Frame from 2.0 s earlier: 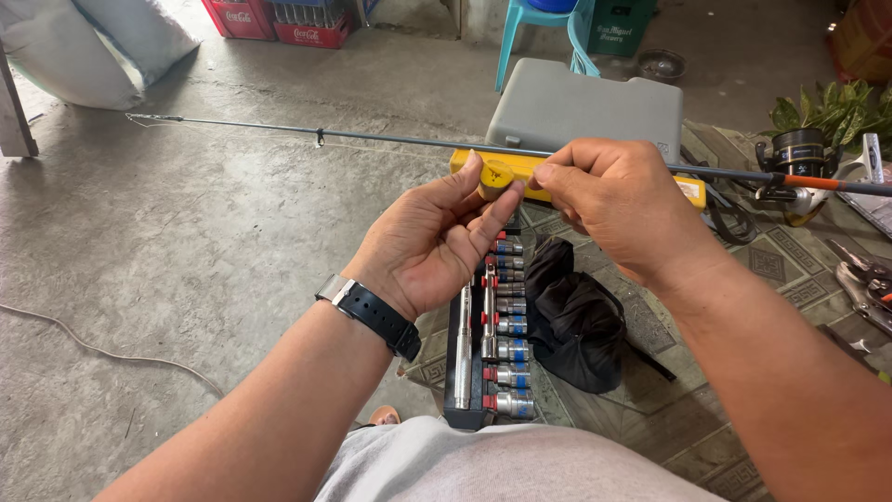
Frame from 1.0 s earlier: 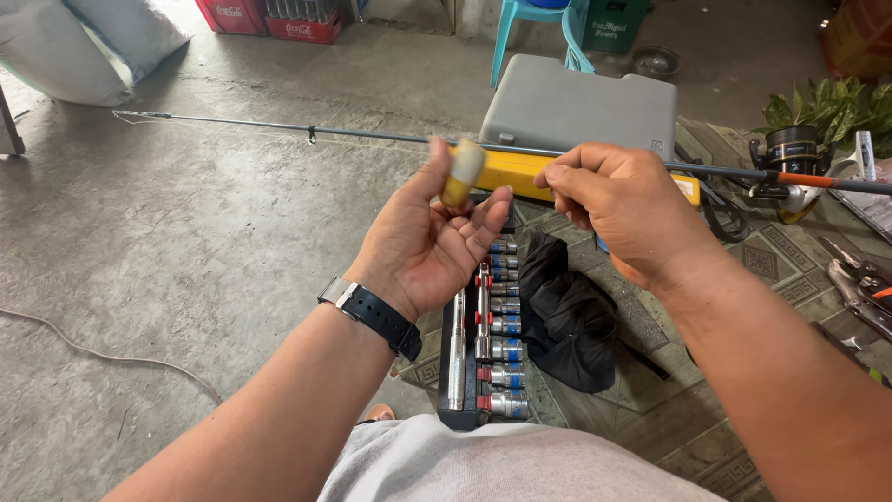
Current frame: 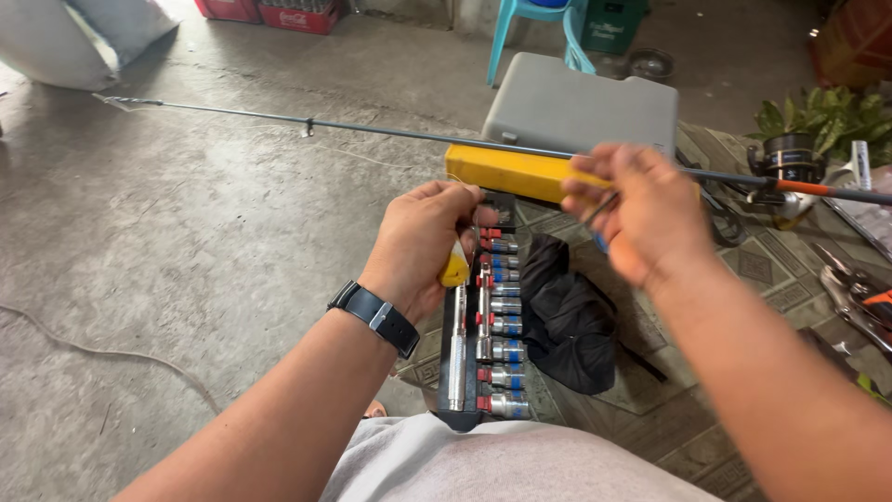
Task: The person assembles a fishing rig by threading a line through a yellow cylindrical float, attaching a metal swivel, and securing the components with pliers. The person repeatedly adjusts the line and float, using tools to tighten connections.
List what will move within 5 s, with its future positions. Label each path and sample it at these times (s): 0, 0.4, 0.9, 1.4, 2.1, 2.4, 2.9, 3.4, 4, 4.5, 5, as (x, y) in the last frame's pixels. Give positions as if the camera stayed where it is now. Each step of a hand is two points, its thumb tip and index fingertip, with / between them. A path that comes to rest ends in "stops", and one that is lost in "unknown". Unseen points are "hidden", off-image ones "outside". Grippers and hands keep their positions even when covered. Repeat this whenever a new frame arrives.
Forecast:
yellow cylindrical float: (454, 265) (416, 295) (370, 321) (360, 346) (371, 290) (383, 269) (417, 302) (477, 307) (534, 265) (521, 295) (496, 308)
thin dark metal pin: (599, 208) (511, 227) (410, 243) (405, 220) (426, 222) (448, 236) (484, 259) (520, 282) hidden hidden (577, 272)
clear fishing line: (481, 195) (447, 214) (386, 221) (390, 257) (382, 260) (379, 261) (374, 262) (405, 254) (486, 241) stops
left hand: (471, 190)/(477, 195) (450, 218)/(461, 231) (401, 236)/(408, 250) (382, 255)/(391, 264) (358, 227)/(363, 228) (362, 222)/(371, 224) (356, 250)/(365, 247) (389, 254)/(399, 255) (485, 240)/(483, 236) (490, 235)/(497, 236) (480, 222)/(485, 224)
right hand: (627, 145)/(596, 152) (498, 133)/(482, 162) (399, 199)/(394, 207) (392, 205)/(384, 215) (407, 256)/(399, 244) (405, 308)/(376, 257) (440, 315)/(423, 287) (499, 313)/(483, 288) (560, 284)/(543, 254) (538, 326)/(528, 289) (538, 285)/(538, 262)

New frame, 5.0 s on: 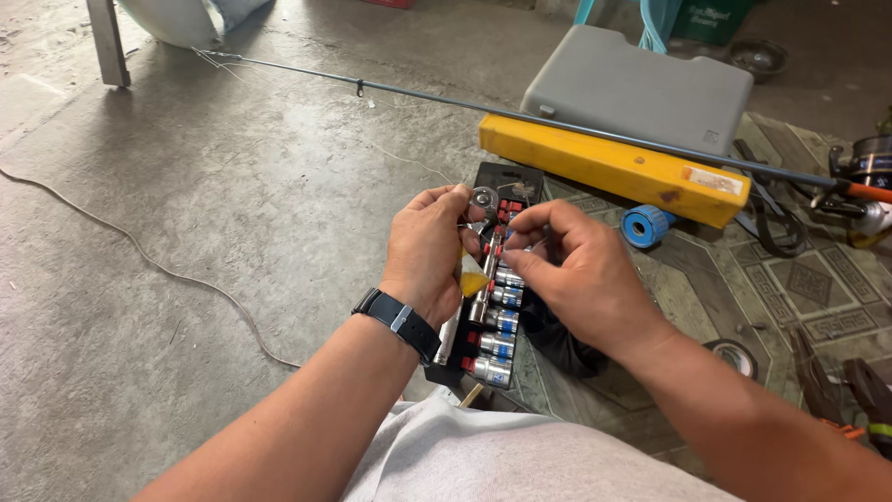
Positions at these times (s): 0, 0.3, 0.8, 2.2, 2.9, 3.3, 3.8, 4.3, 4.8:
yellow cylindrical float: (471, 275) (465, 276) (408, 255) (489, 253) hidden hidden (510, 347) (468, 284) (447, 296)
thin dark metal pin: (549, 245) hidden hidden hidden (594, 272) hidden hidden hidden hidden
clear fishing line: (471, 202) (477, 219) (463, 235) (583, 178) (543, 266) (562, 266) (573, 259) (558, 249) (551, 256)
left hand: (462, 188)/(470, 192) (463, 188)/(468, 191) (394, 192)/(398, 192) (548, 176)/(547, 166) (571, 293)/(569, 291) (602, 299)/(612, 310) (565, 250)/(587, 275) (474, 203)/(489, 215) (477, 211)/(486, 210)
right hand: (507, 254)/(512, 232) (485, 273)/(475, 241) (513, 275)/(510, 280) (821, 25)/(805, 67) (599, 294)/(594, 281) (599, 294)/(576, 299) (606, 249)/(597, 240) (623, 272)/(624, 260) (627, 274)/(632, 260)

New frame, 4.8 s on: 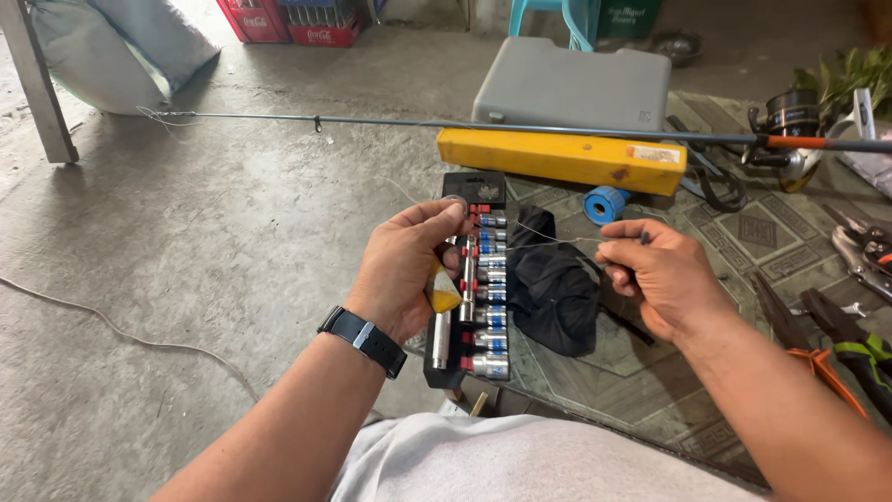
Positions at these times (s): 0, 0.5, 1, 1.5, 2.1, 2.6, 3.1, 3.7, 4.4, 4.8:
yellow cylindrical float: (442, 290) (408, 308) (401, 251) (418, 230) (479, 221) (517, 224) (599, 162) (528, 189) (528, 200) (534, 204)
thin dark metal pin: hidden hidden hidden hidden hidden hidden (642, 242) (631, 196) (615, 130) (583, 149)
clear fishing line: (532, 240) (513, 247) (497, 252) (532, 243) (524, 245) (489, 194) (518, 230) (556, 277) (563, 278) (563, 271)
left hand: (457, 206)/(465, 204) (419, 230)/(423, 250) (393, 197)/(398, 195) (407, 175)/(412, 170) (455, 157)/(462, 156) (475, 155)/(490, 150) (454, 161)/(459, 157) (536, 193)/(517, 187) (549, 210)/(523, 184) (557, 213)/(533, 195)
right hand: (604, 247)/(607, 234) (604, 252)/(605, 236) (564, 282)/(567, 269) (624, 260)/(625, 251) (555, 253)/(543, 228) (531, 230)/(520, 235) (621, 173)/(589, 164) (550, 215)/(534, 200) (627, 111)/(616, 95) (589, 137)/(583, 119)

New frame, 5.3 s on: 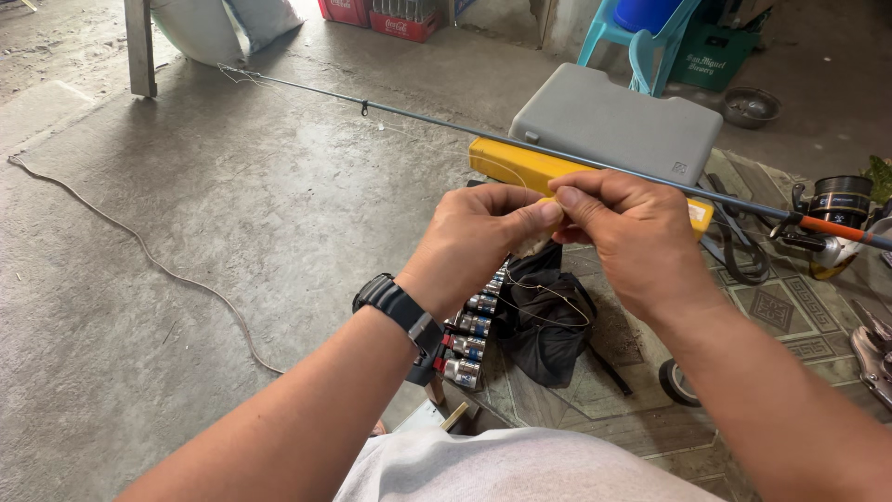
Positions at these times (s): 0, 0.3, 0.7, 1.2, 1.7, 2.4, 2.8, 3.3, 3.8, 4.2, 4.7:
yellow cylindrical float: (541, 223) (544, 225) (551, 206) (532, 210) (518, 211) (512, 209) (518, 210) (519, 207) (537, 188) (496, 193) (484, 202)
thin dark metal pin: (549, 203) (531, 217) (515, 230) (554, 181) (528, 204) (493, 234) (505, 238) (506, 233) (514, 219) hidden hidden
clear fishing line: (546, 290) (546, 286) (545, 274) (539, 287) (530, 290) (520, 272) (529, 272) (531, 271) (526, 259) (519, 275) (518, 292)
left hand: (551, 208)/(547, 210) (539, 212)/(530, 216) (462, 175)/(510, 213) (524, 230)/(527, 222) (503, 247)/(511, 244) (481, 232)/(494, 248) (501, 239)/(507, 243) (499, 234)/(505, 242) (456, 212)/(486, 233) (493, 231)/(505, 235) (488, 247)/(485, 250)
right hand: (565, 190)/(550, 187) (558, 210)/(542, 207) (584, 187)/(569, 184) (562, 184)/(544, 179) (539, 180)/(527, 181) (533, 175)/(526, 180) (535, 175)/(528, 181) (536, 174)/(532, 181) (557, 153)/(549, 160) (524, 167)/(510, 172) (489, 215)/(479, 206)

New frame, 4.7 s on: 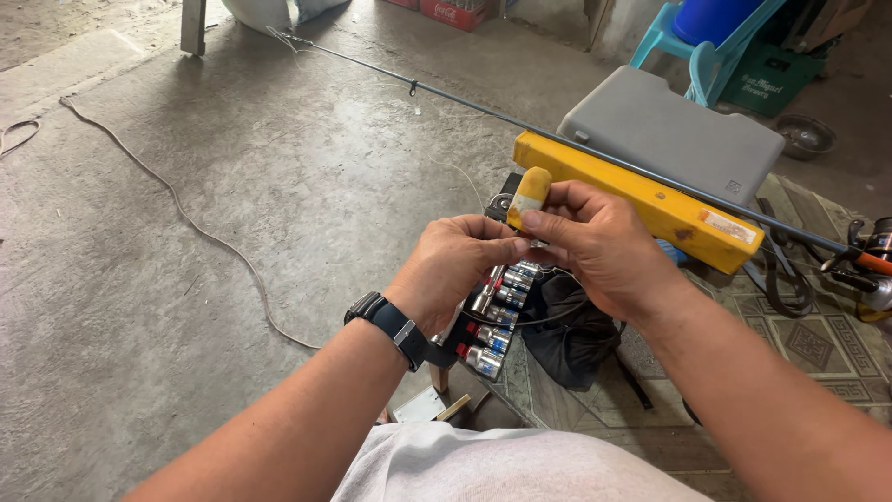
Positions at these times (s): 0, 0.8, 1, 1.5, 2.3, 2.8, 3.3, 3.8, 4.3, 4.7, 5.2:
yellow cylindrical float: (528, 198) (533, 198) (545, 194) (528, 206) (564, 204) (620, 206) (639, 239) (617, 251) (602, 189) (621, 197) (563, 202)
thin dark metal pin: hidden hidden (530, 237) (534, 257) (550, 242) (635, 175) (683, 204) (670, 254) (659, 291) (652, 319) (652, 319)
clear fishing line: (551, 293) (557, 282) (556, 278) (542, 280) (559, 286) (602, 299) (612, 294) (601, 311) (600, 292) (623, 262) (597, 269)
left hand: (526, 244)/(521, 246) (520, 230)/(527, 240) (509, 223)/(523, 236) (489, 237)/(507, 231) (548, 252)/(551, 263) (599, 242)/(594, 256) (618, 263)/(598, 234) (621, 269)/(608, 272) (589, 192)/(592, 209) (614, 202)/(620, 224) (555, 201)/(569, 206)
right hand: (533, 212)/(522, 201) (537, 208)/(531, 178) (549, 199)/(543, 172) (539, 215)/(526, 183) (572, 213)/(567, 182) (620, 219)/(619, 187) (687, 208)/(666, 210) (763, 180)/(747, 186) (658, 279)/(658, 278) (655, 193)/(626, 212) (658, 246)/(648, 256)

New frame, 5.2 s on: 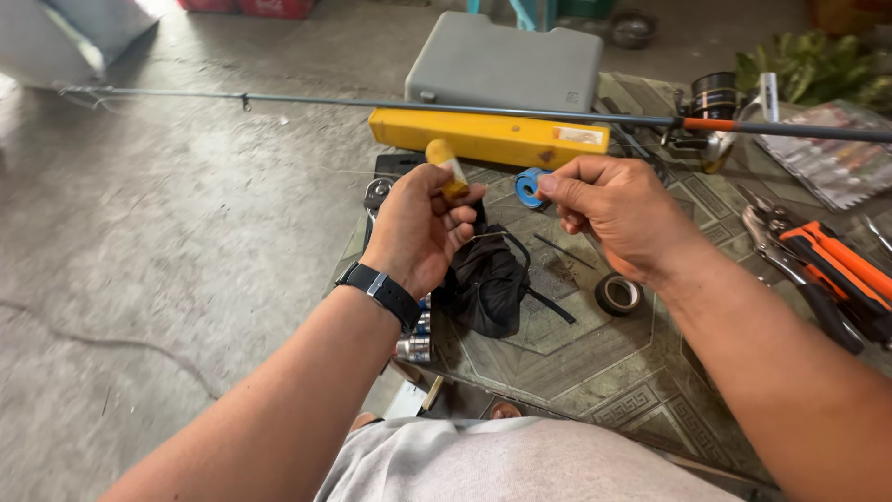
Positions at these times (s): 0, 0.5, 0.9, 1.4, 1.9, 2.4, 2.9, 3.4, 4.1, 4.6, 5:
yellow cylindrical float: (447, 169) (429, 159) (440, 214) (550, 269) (595, 266) (605, 273) (615, 279) (624, 286) hidden hidden hidden
clear fishing line: (502, 223) (533, 187) (541, 168) (583, 181) (543, 220) (499, 205) (493, 167) (365, 69) (324, 78) (454, 198) (400, 178)
black cloth pouch: (485, 276) (485, 276) (485, 276) (485, 276) (485, 276) (485, 276) (485, 276) (508, 277) (512, 287) stops
left hand: (442, 170)/(457, 170) (444, 152)/(447, 155) (451, 221)/(449, 239) (566, 283)/(541, 263) (589, 275)/(565, 256) (546, 263)/(548, 234) (480, 141)/(487, 150) (423, 98)/(430, 101) (365, 92)/(375, 97) (463, 205)/(465, 211) (483, 227)/(477, 223)
right hand: (546, 184)/(542, 196) (577, 174)/(572, 191) (608, 122)/(603, 140) (627, 141)/(619, 155) (615, 238)/(600, 240) (556, 212)/(539, 216) (498, 238)/(502, 164) (481, 255)/(517, 206) (493, 231)/(482, 189) (512, 229)/(513, 218) (509, 231)/(510, 219)

